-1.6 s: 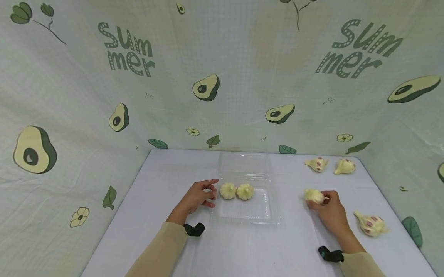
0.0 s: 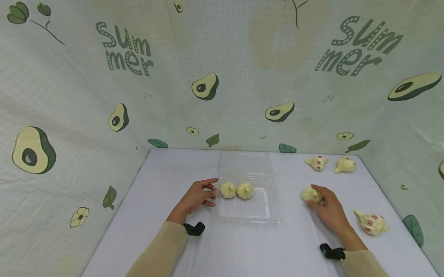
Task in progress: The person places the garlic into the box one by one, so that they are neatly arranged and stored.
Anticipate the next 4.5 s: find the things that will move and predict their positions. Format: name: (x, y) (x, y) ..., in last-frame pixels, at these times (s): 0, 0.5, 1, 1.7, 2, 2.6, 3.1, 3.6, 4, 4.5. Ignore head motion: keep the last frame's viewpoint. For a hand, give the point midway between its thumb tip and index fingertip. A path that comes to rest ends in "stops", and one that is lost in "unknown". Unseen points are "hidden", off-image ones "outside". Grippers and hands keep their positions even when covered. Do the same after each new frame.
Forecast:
garlic bulb: (311, 195) (309, 196) (301, 197) (295, 198) (293, 198) (295, 190) (284, 181) (266, 184) (263, 186) (261, 190)
right hand: (314, 195) (315, 194) (308, 197) (303, 199) (301, 198) (302, 191) (292, 182) (271, 186) (268, 188) (265, 191)

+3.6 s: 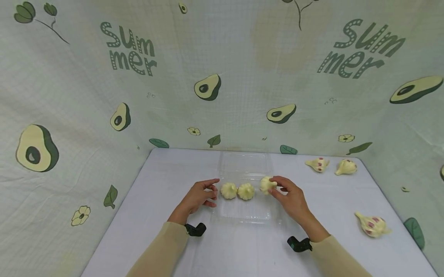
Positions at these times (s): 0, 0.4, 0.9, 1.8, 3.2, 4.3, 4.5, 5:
garlic bulb: (267, 185) (264, 187) (262, 191) stops
right hand: (273, 187) (269, 189) (267, 192) (266, 193) (271, 193) stops

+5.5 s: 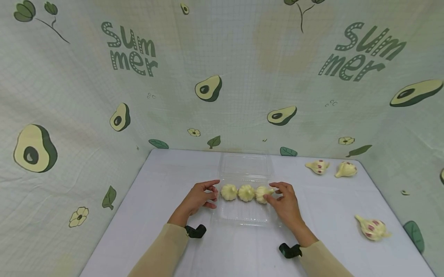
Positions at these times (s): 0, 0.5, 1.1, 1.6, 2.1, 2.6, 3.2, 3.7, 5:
garlic bulb: (373, 229) (373, 229) (373, 229) (373, 229) (373, 229) (373, 229) (360, 223) (340, 215) (322, 209)
right hand: (270, 193) (276, 191) (302, 189) (332, 195) (374, 208) (379, 219) (365, 220) (344, 211) (324, 207)

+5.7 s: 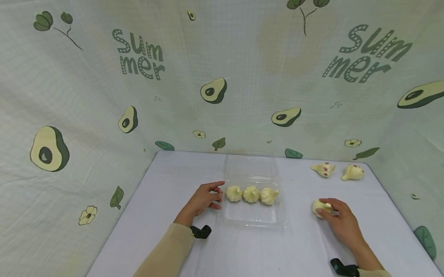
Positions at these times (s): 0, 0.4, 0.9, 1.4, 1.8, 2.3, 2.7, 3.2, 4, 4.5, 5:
garlic bulb: (321, 209) (319, 207) (315, 206) (314, 204) (313, 203) (310, 202) (308, 201) (299, 198) (283, 194) (266, 197) (246, 201)
right hand: (323, 207) (324, 206) (321, 206) (321, 205) (320, 204) (319, 202) (316, 202) (307, 197) (289, 193) (273, 197) (252, 204)

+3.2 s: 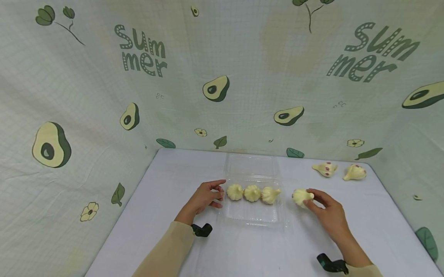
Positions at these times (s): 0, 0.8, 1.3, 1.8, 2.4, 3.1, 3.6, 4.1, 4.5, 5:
garlic bulb: (301, 198) (284, 194) (268, 196) (248, 200) (238, 206) (234, 209) stops
right hand: (309, 197) (291, 193) (274, 196) (253, 203) (241, 208) (238, 212) stops

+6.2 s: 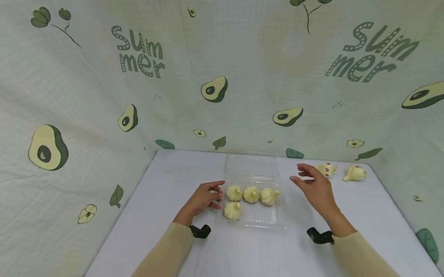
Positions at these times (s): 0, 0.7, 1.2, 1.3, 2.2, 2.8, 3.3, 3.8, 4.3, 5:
garlic bulb: (327, 169) (327, 169) (327, 169) (327, 169) (326, 172) (323, 175) (316, 179) (316, 180) (311, 182) (305, 184)
right hand: (298, 172) (322, 165) (333, 162) (334, 162) (330, 172) (329, 176) (321, 178) (318, 177) (315, 180) (311, 182)

